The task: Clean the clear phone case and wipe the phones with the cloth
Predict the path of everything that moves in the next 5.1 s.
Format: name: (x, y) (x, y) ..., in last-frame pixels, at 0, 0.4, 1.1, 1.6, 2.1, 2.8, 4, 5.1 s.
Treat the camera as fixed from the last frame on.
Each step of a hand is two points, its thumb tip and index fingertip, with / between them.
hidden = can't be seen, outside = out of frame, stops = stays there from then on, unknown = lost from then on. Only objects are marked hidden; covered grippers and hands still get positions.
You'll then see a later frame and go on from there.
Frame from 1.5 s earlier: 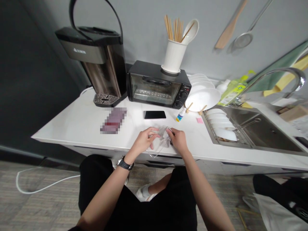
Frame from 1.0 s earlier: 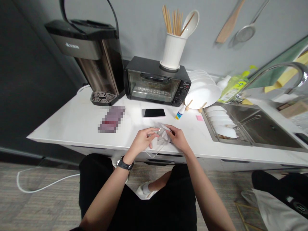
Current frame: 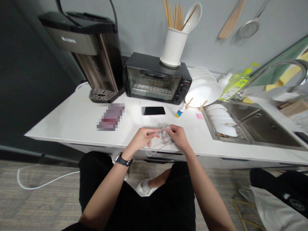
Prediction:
clear phone case: (156, 142) (156, 141) (156, 142) (157, 141) (156, 141) (160, 126) (167, 126) (162, 128)
thin white cleaning cloth: (165, 137) (165, 135) (164, 134) (165, 133) (164, 133) (171, 124) (156, 130) (169, 126)
left hand: (157, 134)/(161, 129) (157, 133)/(161, 128) (156, 133)/(160, 128) (156, 133)/(160, 128) (154, 132)/(158, 126) (155, 130)/(157, 123) (158, 140)/(158, 120) (159, 138)/(156, 115)
right hand: (169, 130)/(169, 134) (170, 130)/(172, 135) (171, 130)/(170, 133) (170, 130)/(169, 130) (168, 128)/(169, 129) (174, 122)/(171, 119) (159, 138)/(159, 125) (163, 141)/(164, 126)

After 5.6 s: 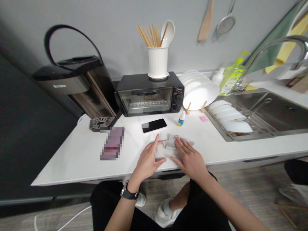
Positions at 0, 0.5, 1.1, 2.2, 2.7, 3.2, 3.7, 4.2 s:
thin white cleaning cloth: (176, 142) (175, 143) (164, 148) (179, 147) (180, 146) (181, 144) (179, 143) (178, 143)
right hand: (172, 159)/(172, 142) (173, 161)/(174, 143) (160, 166)/(159, 149) (175, 160)/(172, 146) (176, 158)/(174, 144) (176, 157)/(175, 143) (175, 156)/(175, 142) (172, 158)/(174, 142)

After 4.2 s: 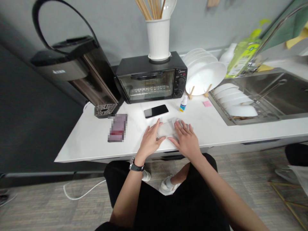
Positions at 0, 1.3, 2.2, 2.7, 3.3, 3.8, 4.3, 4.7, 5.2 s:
thin white cleaning cloth: (178, 126) (194, 125) (184, 123) hidden hidden hidden hidden (173, 120) (174, 119)
lavender smartphone with black screen: (156, 112) (162, 108) (166, 127) (161, 129) (161, 127) (163, 127) stops
left hand: (164, 138)/(161, 121) (155, 113)/(155, 108) (164, 137)/(158, 122) (161, 138)/(154, 121) (162, 137)/(154, 120) stops
right hand: (173, 139)/(174, 126) (204, 129)/(196, 126) (186, 127)/(181, 120) (169, 132)/(167, 121) (166, 132)/(166, 120) (169, 131)/(169, 119) (170, 131)/(170, 118) (174, 132)/(172, 122) (164, 137)/(161, 124)

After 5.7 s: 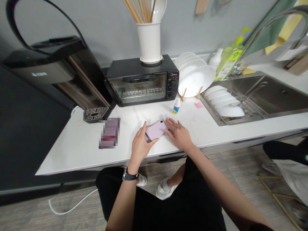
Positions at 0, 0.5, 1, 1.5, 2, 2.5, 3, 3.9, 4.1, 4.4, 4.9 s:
left hand: (157, 139)/(147, 123) (157, 139)/(148, 123) (156, 140)/(147, 124) (156, 140)/(147, 124) (157, 140)/(147, 124) (156, 140)/(147, 123) (155, 140)/(145, 123) (151, 140)/(143, 124) (154, 141)/(142, 124) (152, 139)/(142, 124) (151, 140)/(142, 124)
right hand: (169, 132)/(168, 122) (164, 131)/(162, 121) (166, 133)/(163, 123) (158, 141)/(158, 126) (169, 133)/(168, 122) (168, 137)/(164, 126) (160, 143)/(157, 131) (144, 150)/(148, 130) (158, 146)/(160, 128) (145, 147)/(148, 128) (148, 139)/(152, 123)

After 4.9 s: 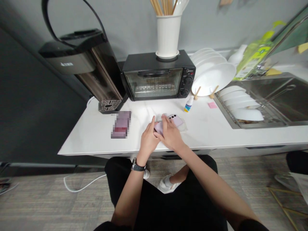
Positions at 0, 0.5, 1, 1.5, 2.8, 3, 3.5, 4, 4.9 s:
left hand: (161, 134)/(155, 118) (164, 135)/(155, 118) (166, 136)/(157, 118) (166, 136)/(158, 118) (163, 136)/(158, 118) (167, 136)/(158, 118) (166, 137)/(158, 119) (167, 137)/(161, 119) (167, 138)/(161, 120)
right hand: (159, 132)/(164, 117) (168, 133)/(172, 121) (171, 134)/(171, 120) (170, 135)/(171, 120) (160, 146)/(160, 128) (174, 133)/(176, 119) (176, 135)/(175, 121) (174, 133)/(174, 120) (174, 139)/(172, 125)

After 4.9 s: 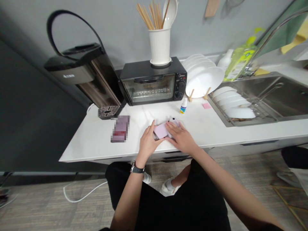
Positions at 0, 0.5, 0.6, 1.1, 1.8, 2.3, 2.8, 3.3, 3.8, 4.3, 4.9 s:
thin white cleaning cloth: hidden (183, 120) (187, 122) (189, 120) (165, 121) (171, 120) (172, 120) (172, 120) (173, 119) (174, 118) (168, 122)
lavender smartphone with black screen: (165, 130) (166, 128) (167, 127) (168, 124) (163, 126) (164, 125) (164, 125) (166, 126) (165, 125) (165, 125) (160, 127)
left hand: (163, 139)/(156, 122) (164, 139)/(157, 122) (165, 137)/(158, 124) (162, 131)/(161, 125) (159, 133)/(160, 130) stops
right hand: (169, 139)/(167, 126) (185, 133)/(179, 122) (192, 132)/(187, 122) (194, 132)/(189, 123) (169, 128)/(164, 118) (167, 127)/(167, 117) (167, 126)/(169, 120) (169, 125)/(169, 120) (172, 122)/(171, 119) (172, 122)/(170, 119) (164, 125)/(164, 125)

